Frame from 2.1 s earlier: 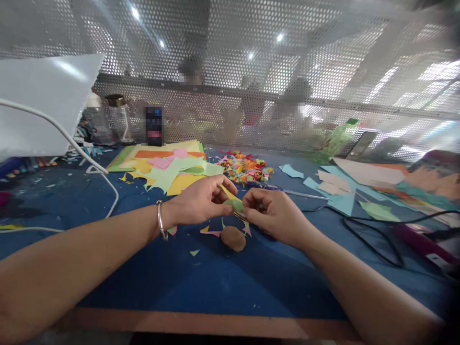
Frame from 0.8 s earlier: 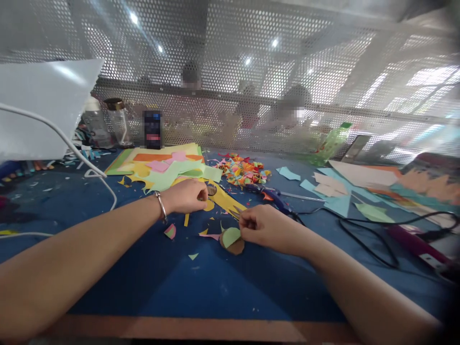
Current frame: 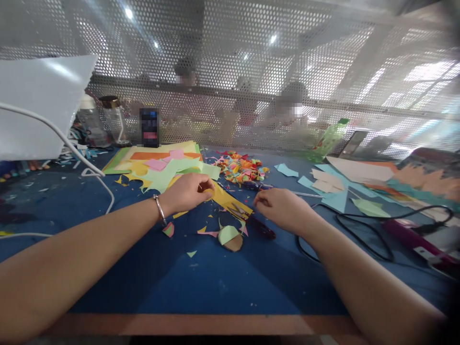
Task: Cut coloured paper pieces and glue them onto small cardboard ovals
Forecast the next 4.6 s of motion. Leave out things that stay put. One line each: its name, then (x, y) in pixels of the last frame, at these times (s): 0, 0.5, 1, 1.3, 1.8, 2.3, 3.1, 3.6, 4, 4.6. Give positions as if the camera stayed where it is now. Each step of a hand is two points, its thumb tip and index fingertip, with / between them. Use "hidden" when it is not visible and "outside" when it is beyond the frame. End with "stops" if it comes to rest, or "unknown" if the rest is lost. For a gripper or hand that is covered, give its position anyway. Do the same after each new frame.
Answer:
small yellow paper piece: (209, 193) (227, 199) (226, 201) (230, 202) (235, 201) (233, 201) (234, 203) (225, 213) (228, 205) (227, 203)
left hand: (213, 195)/(214, 193) (232, 199)/(227, 194) (233, 198)/(226, 195) (237, 196)/(236, 202) (239, 204)/(235, 203) (231, 209)/(230, 211) (235, 212)/(229, 215) (227, 224)/(215, 227) (231, 216)/(236, 210) (231, 196)/(227, 194)
right hand: (261, 204)/(257, 210) (240, 204)/(237, 200) (238, 205)/(234, 204) (241, 204)/(241, 206) (240, 204)/(242, 207) (239, 205)/(241, 210) (239, 210)/(242, 215) (230, 218)/(235, 224) (232, 216)/(241, 225) (237, 210)/(232, 208)

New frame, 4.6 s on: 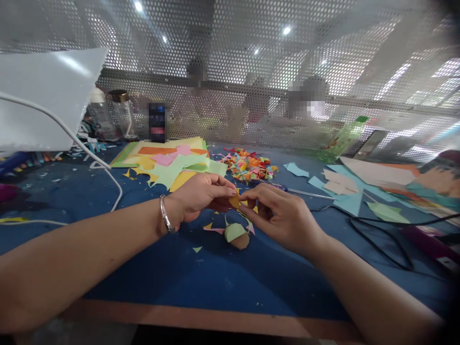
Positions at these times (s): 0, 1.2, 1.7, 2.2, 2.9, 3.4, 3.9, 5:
light green paper piece: (234, 231) (234, 231) (234, 231) (234, 231) (234, 231) (234, 231) (234, 234) (233, 212)
small yellow paper piece: (234, 200) (245, 198) (245, 199) (241, 201) (241, 202) (226, 207) (208, 208) (208, 208)
left hand: (238, 193)/(235, 191) (248, 206)/(243, 199) (249, 205)/(243, 200) (250, 213)/(244, 213) (246, 207)/(236, 214) (231, 207)/(218, 214) (219, 200)/(207, 202) (231, 223)/(240, 206)
right hand: (245, 207)/(240, 205) (248, 199)/(247, 203) (248, 201)/(248, 206) (247, 202)/(248, 208) (244, 200)/(247, 209) (240, 204)/(243, 211) (241, 226)/(240, 231) (242, 206)/(240, 206)

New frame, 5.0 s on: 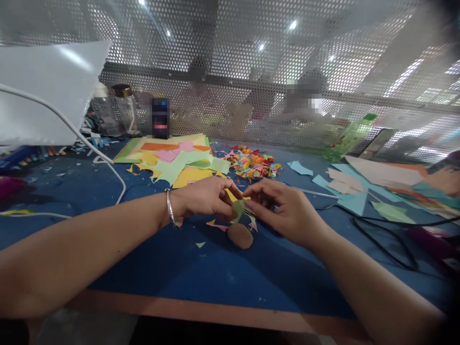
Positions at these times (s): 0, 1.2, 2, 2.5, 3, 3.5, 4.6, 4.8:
light green paper piece: (238, 208) (242, 197) (240, 198) (244, 202) (240, 200) (243, 202) (246, 193) (249, 189)
small yellow paper piece: (212, 204) (212, 204) (212, 204) (212, 204) (212, 204) (227, 193) (242, 184) (246, 185)
left hand: (235, 219)/(244, 203) (241, 212)/(246, 209) (241, 213)/(245, 210) (252, 212)/(246, 220) (216, 187)/(216, 188) (224, 195)/(229, 193) (244, 191)/(238, 187) (247, 189)/(241, 185)
right hand: (247, 202)/(244, 203) (247, 201)/(249, 203) (244, 200)/(248, 204) (245, 203)/(251, 207) (241, 200)/(247, 205) (243, 203)/(245, 207) (249, 194)/(246, 194) (252, 193)/(250, 196)

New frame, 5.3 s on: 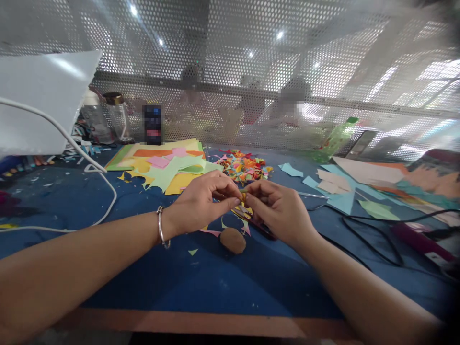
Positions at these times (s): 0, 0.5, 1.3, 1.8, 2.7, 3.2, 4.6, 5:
light green paper piece: (242, 197) (239, 196) (237, 194) (236, 196) (235, 196) (236, 194) (235, 206) (220, 183)
small yellow paper piece: (243, 198) (240, 202) (236, 201) (233, 201) (232, 201) (233, 200) (234, 209) (219, 188)
left hand: (239, 202)/(240, 201) (236, 202)/(239, 199) (229, 202)/(235, 202) (233, 201)/(232, 195) (233, 202)/(229, 183) (235, 201)/(229, 182) (236, 204)/(238, 205) (220, 188)/(221, 185)
right hand: (243, 196)/(244, 201) (241, 195)/(241, 200) (238, 196)/(239, 202) (239, 195)/(238, 203) (234, 200)/(235, 206) (236, 200)/(237, 206) (239, 199)/(237, 210) (273, 184)/(276, 188)

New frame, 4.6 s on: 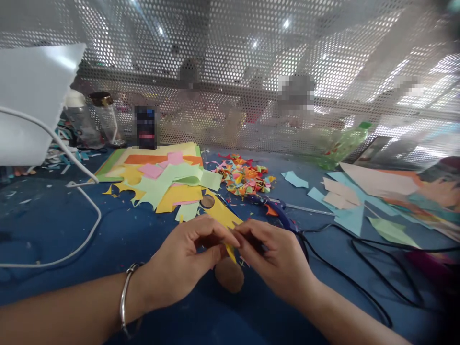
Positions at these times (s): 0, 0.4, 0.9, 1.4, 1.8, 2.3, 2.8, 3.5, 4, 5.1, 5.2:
light green paper piece: (231, 246) (215, 214) (210, 208) (210, 205) (209, 203) (209, 204) (211, 204) (213, 205) (212, 204) (209, 214) (208, 216)
small yellow paper piece: (231, 253) (214, 223) (209, 215) (209, 213) (209, 210) (209, 212) (211, 213) (212, 214) (212, 214) (208, 221) (207, 224)
blue hot glue gun: (274, 206) (274, 206) (272, 204) (304, 170) (293, 181) (284, 196) (269, 212) (270, 211) (269, 211) (267, 205) (267, 209)
left hand: (233, 248)/(235, 249) (215, 222)/(216, 216) (210, 215)/(210, 208) (210, 214)/(210, 207) (210, 212)/(208, 205) (211, 212)/(208, 204) (211, 213)/(209, 205) (213, 214)/(210, 208) (213, 213)/(211, 206) (211, 220)/(208, 213) (211, 223)/(208, 213)
right hand: (237, 235)/(235, 249) (276, 208)/(280, 210) (281, 215)/(282, 216) (301, 191)/(300, 195) (288, 205)/(279, 209) (269, 212)/(275, 228) (254, 225)/(253, 235) (259, 223)/(275, 245) (261, 223)/(270, 243) (260, 212)/(277, 229) (265, 209)/(279, 224)

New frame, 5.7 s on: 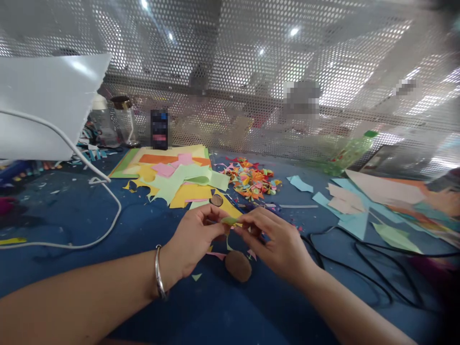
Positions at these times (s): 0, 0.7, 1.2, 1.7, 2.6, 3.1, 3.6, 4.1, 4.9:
light green paper piece: (230, 220) (232, 221) (238, 225) (234, 224) (235, 225) (237, 224) (239, 227) stops
left hand: (232, 230)/(230, 223) (239, 227)/(232, 226) (237, 221)/(231, 222) (237, 219)/(230, 219) (240, 224)/(231, 217) (242, 222)/(233, 216) (244, 226)/(236, 220) stops
right hand: (240, 228)/(237, 228) (242, 232)/(236, 233) (247, 228)/(246, 238) (238, 235)/(236, 237) (238, 236)/(235, 236) (240, 232)/(239, 234) (242, 233)/(241, 235) (240, 232)/(241, 237) (240, 233)/(239, 233)

